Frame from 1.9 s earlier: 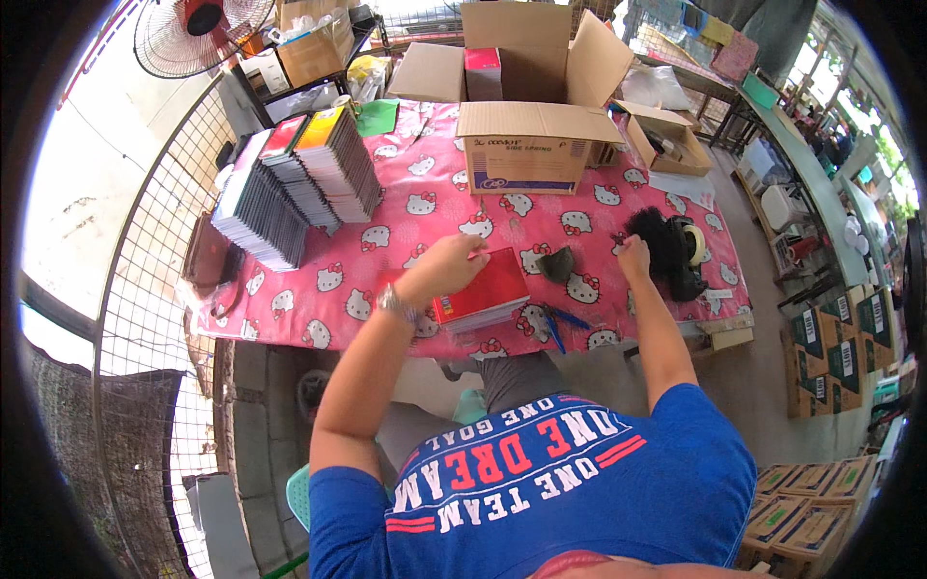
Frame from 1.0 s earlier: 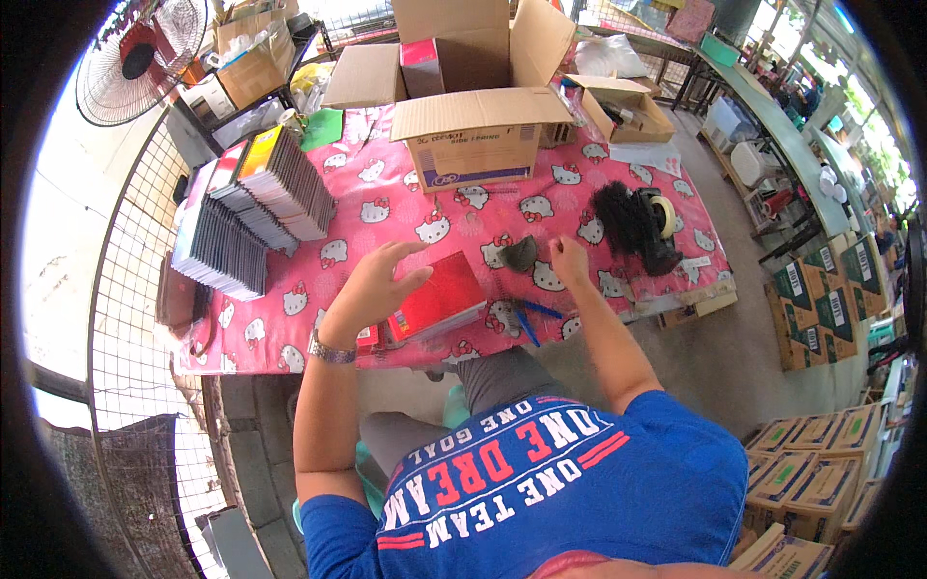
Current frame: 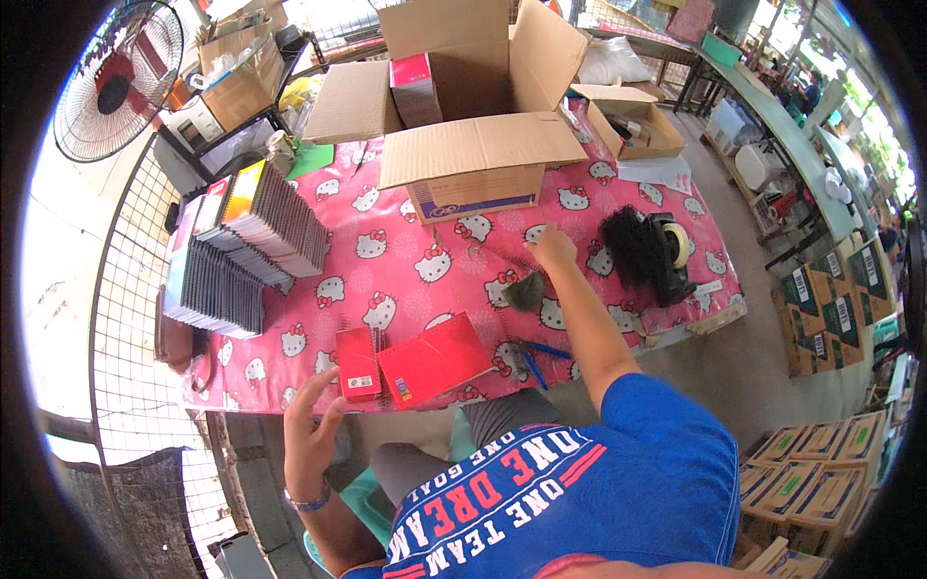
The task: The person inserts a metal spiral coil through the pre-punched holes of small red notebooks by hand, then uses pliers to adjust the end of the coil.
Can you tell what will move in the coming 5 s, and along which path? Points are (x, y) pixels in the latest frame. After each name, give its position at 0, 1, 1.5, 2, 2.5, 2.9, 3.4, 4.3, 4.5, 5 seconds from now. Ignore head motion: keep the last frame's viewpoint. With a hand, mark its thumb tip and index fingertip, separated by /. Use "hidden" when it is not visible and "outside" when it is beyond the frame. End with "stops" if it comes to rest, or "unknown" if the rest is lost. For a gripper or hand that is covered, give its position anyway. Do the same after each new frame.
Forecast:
bundle of unbound red notebooks: (435, 360) (435, 360) (435, 360) (435, 360) (420, 344) (410, 345) (403, 354) (428, 411) stops
metal spiral coil: hidden hidden (510, 229) (565, 272) hidden hidden hidden (489, 274) (479, 298) (482, 295)
left hand: (345, 401)/(335, 373) (325, 411)/(319, 387) (340, 399)/(333, 370) (466, 384)/(466, 356) (429, 318)/(420, 308) (418, 312)/(416, 281) (395, 330)/(365, 322) (431, 361)/(433, 343) (416, 331)/(418, 317) (434, 312)/(418, 300)
right hand: (518, 243)/(545, 232) (549, 226)/(570, 217) (510, 245)/(523, 232) (555, 274)/(567, 252) (482, 331)/(472, 304) (480, 327)/(476, 294) (461, 317)/(469, 292) (472, 308)/(488, 271) (489, 308)/(468, 288) (481, 291)/(459, 278)

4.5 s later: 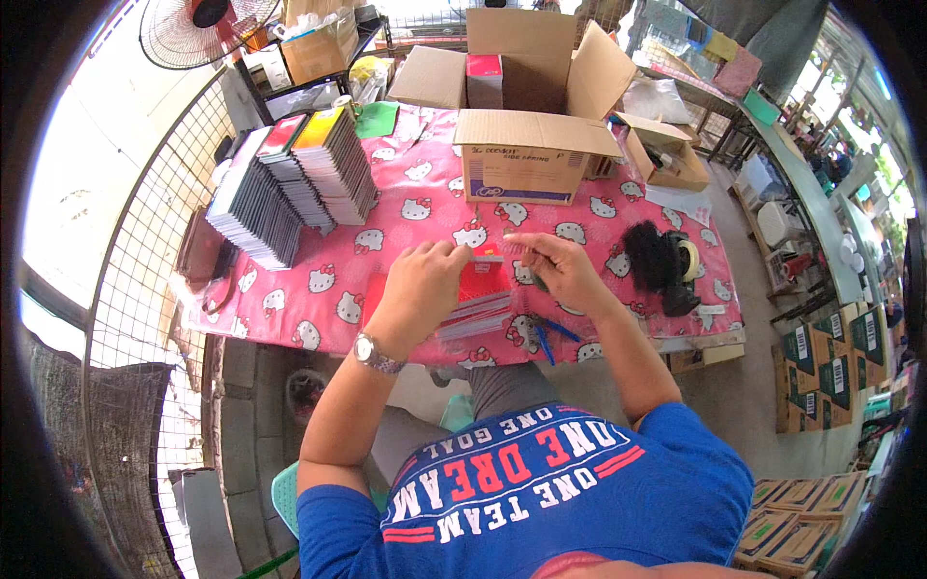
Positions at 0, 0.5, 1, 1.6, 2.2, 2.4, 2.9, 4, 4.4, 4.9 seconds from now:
dark green pad: (539, 279) hidden hidden hidden (524, 222) (520, 244) (517, 239) (483, 233) (467, 235) (534, 269)
small red notebook: (472, 275) (472, 269) (474, 270) (462, 276) (470, 278) (479, 273) (469, 277) (467, 276) (466, 278) (466, 247)
metal spiral coil: (519, 250) (522, 247) (526, 248) (524, 264) (552, 276) (545, 274) (522, 265) (507, 251) (488, 254) (468, 223)
left hand: (459, 268)/(462, 258) (477, 256)/(466, 242) (479, 257)/(468, 242) (499, 269)/(497, 246) (479, 275)/(466, 250) (493, 282)/(479, 255) (461, 271)/(451, 246) (456, 263)/(445, 247) (456, 262)/(445, 250) (441, 245)/(436, 246)
right hand: (525, 261)/(510, 241) (521, 245)/(506, 227) (514, 249)/(509, 232) (520, 253)/(510, 234) (533, 230)/(514, 210) (536, 263)/(508, 243) (532, 253)/(489, 232) (546, 217)/(486, 214) (528, 224)/(476, 223) (537, 349)/(553, 311)

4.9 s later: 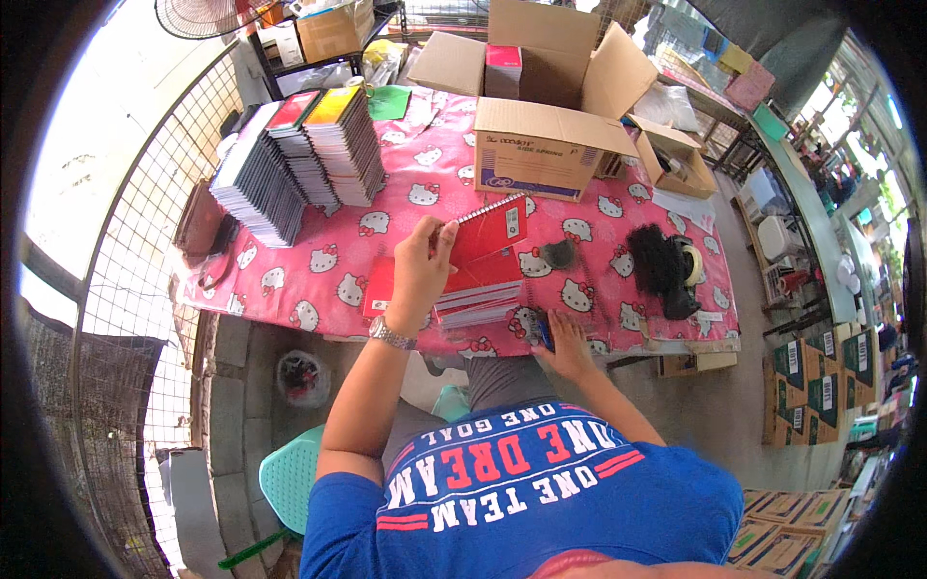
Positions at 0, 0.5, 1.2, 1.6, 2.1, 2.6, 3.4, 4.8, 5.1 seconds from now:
blue-handled pliers: (545, 330) (491, 278) (554, 274) (576, 321) stops
small red notebook: (485, 232) (493, 237) (399, 226) (385, 278) stops
metal spiral coil: (485, 208) (492, 219) (393, 206) (407, 285) (407, 285) hidden hidden hidden hidden
metal spiral coil: hidden hidden hidden hidden (535, 258) (537, 239) (600, 229) (534, 240) (535, 244)
left hand: (455, 229)/(450, 229) (462, 236)/(453, 231) (378, 239)/(369, 226) (372, 271)/(360, 262) (482, 287)/(493, 272) (497, 247)/(495, 232) (507, 258)/(498, 240) (500, 251)/(501, 238) (499, 252)/(505, 233)
right hand: (538, 342)/(557, 306) (496, 298)/(504, 246) (547, 285)/(556, 251) (528, 292)/(539, 272) (539, 262)/(529, 243) (532, 237)/(526, 223) (609, 230)/(604, 191) (533, 245)/(525, 228) (532, 250)/(522, 225)

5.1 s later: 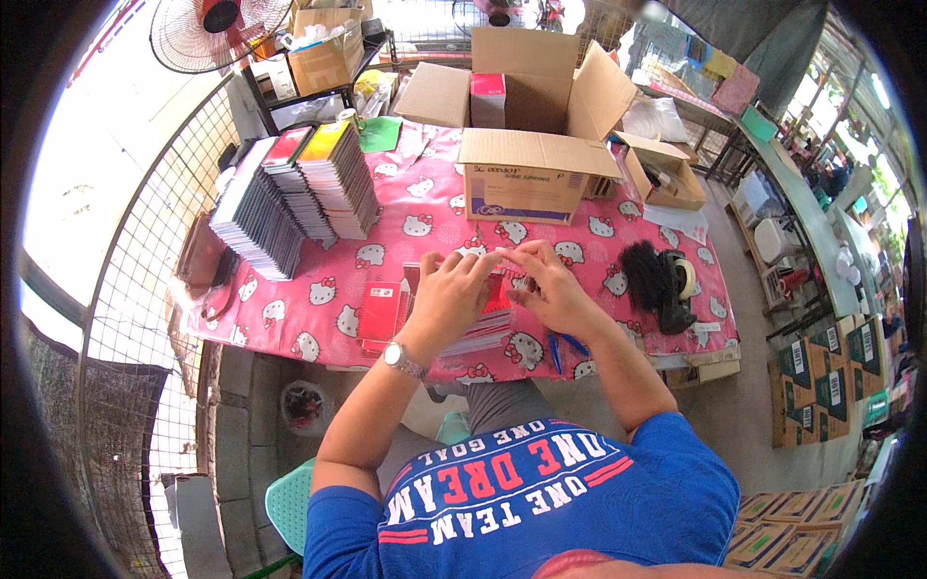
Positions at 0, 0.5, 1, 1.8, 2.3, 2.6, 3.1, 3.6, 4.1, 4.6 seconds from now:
blue-handled pliers: (561, 345) (561, 345) (561, 345) (561, 345) (561, 345) (561, 345) (561, 345) (515, 311) (456, 317) (548, 295)
dark green pad: (545, 281) (551, 279) (512, 273) (511, 246) (486, 254) (481, 254) (531, 292) stops
small red notebook: (463, 287) (470, 288) (469, 292) (462, 290) (468, 295) (467, 291) (474, 264) (471, 276) (469, 263) (384, 309)
metal spiral coil: (519, 272) (555, 285) (529, 290) (496, 268) (478, 275) (472, 274) (472, 246) (470, 253) (468, 248) (400, 316)
left hand: (485, 282)/(490, 263) (502, 285)/(495, 275) (481, 295)/(469, 270) (440, 279)/(432, 253) (450, 282)/(437, 264) (452, 279)/(440, 261) (447, 264)/(442, 258) (440, 274)/(438, 267) (435, 283)/(438, 270) (352, 244)/(360, 231)
right hand: (517, 278)/(505, 255) (544, 262)/(558, 250) (560, 265)/(510, 253) (548, 239)/(495, 225) (505, 265)/(469, 250) (530, 244)/(475, 239) (530, 307)/(534, 282) (521, 324)/(533, 285) (476, 332)/(466, 293) (548, 303)/(552, 276)

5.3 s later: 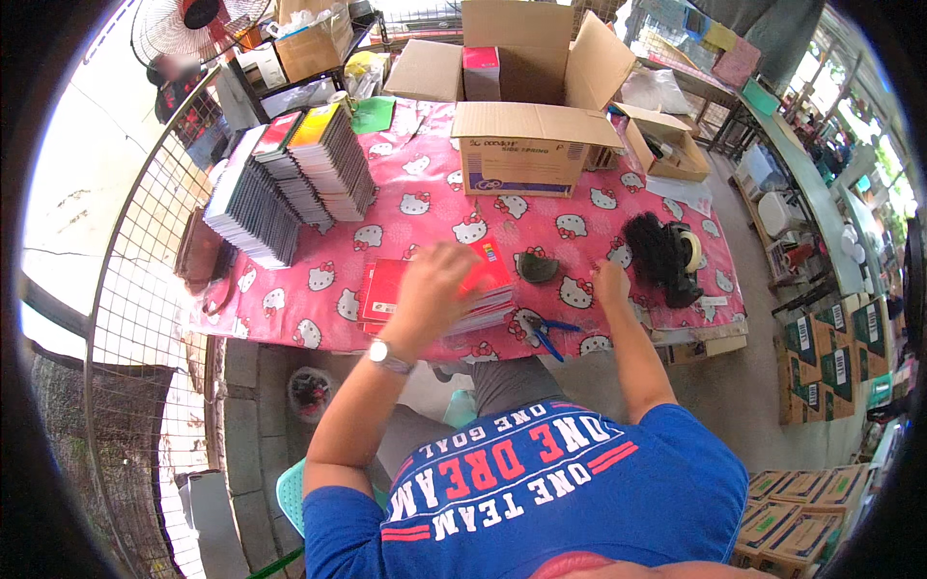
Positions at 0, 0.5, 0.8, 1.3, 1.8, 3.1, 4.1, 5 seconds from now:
blue-handled pliers: (547, 333) (547, 333) (547, 333) (547, 333) (547, 333) (547, 333) (547, 333) (460, 311)
dark green pad: (537, 268) (537, 268) (537, 268) (537, 268) (524, 264) (505, 230) (545, 280) (545, 280)
small red notebook: (478, 271) (466, 271) (460, 270) (457, 273) (457, 265) (467, 274) (471, 249) (454, 241)
metal spiral coil: (598, 265) (537, 247) (520, 248) (517, 254) (551, 266) (501, 254) (467, 230) (462, 227)
left hand: (476, 279)/(476, 260) (472, 256)/(474, 243) (481, 258)/(476, 243) (492, 265)/(494, 245) (489, 268)/(489, 252) (448, 260)/(440, 239) (441, 248)/(437, 246) (430, 268)/(425, 249)
right hand: (591, 275)/(597, 266) (532, 258)/(520, 239) (516, 251)/(502, 234) (517, 257)/(506, 229) (522, 261)/(540, 245) (531, 235)/(478, 216) (541, 303)/(556, 268) (476, 305)/(459, 288)

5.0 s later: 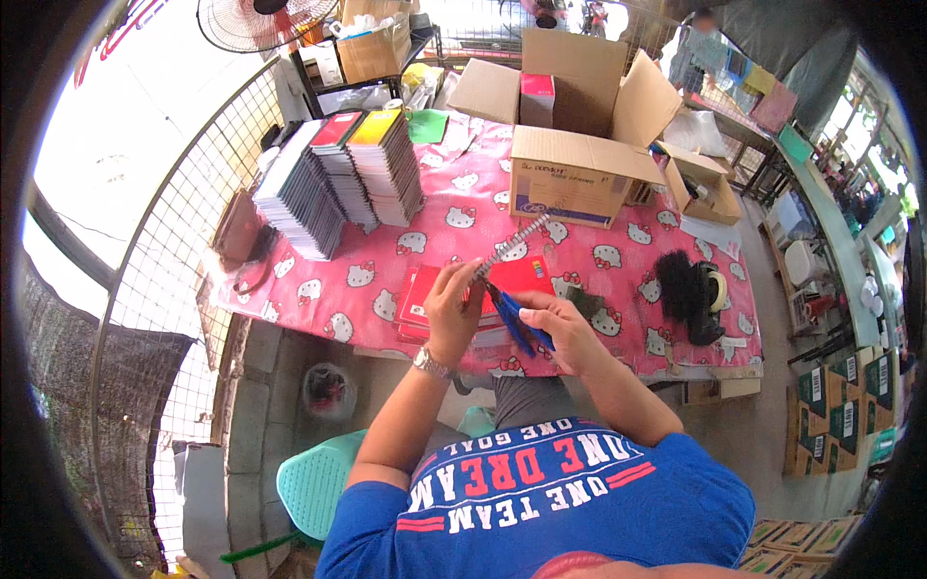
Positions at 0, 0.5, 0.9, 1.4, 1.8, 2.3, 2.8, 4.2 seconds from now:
blue-handled pliers: (514, 316) (559, 344) (572, 349) stops
dark green pad: (584, 303) (584, 303) (584, 303) (584, 303) (584, 303) (584, 303) (585, 305) (545, 245)
small red notebook: (507, 255) (432, 294) stops
metal spiral coil: (513, 243) (445, 302) (445, 302) hidden hidden hidden hidden hidden
metal spiral coil: hidden hidden (633, 292) (614, 268) (569, 272) (562, 277) (591, 297) (532, 272)
left hand: (479, 278)/(478, 259) (401, 310)/(394, 305) (514, 303)/(515, 285) (518, 284)/(521, 274) (528, 280)/(524, 268) (533, 278)/(537, 260) (543, 283)/(546, 271) (502, 274)/(496, 251)
right hand: (519, 317)/(504, 300) (560, 352)/(570, 330) (624, 299)/(630, 289) (618, 274)/(608, 260) (563, 274)/(553, 260) (559, 294)/(549, 271) (574, 271)/(589, 268) (554, 258)/(523, 244)

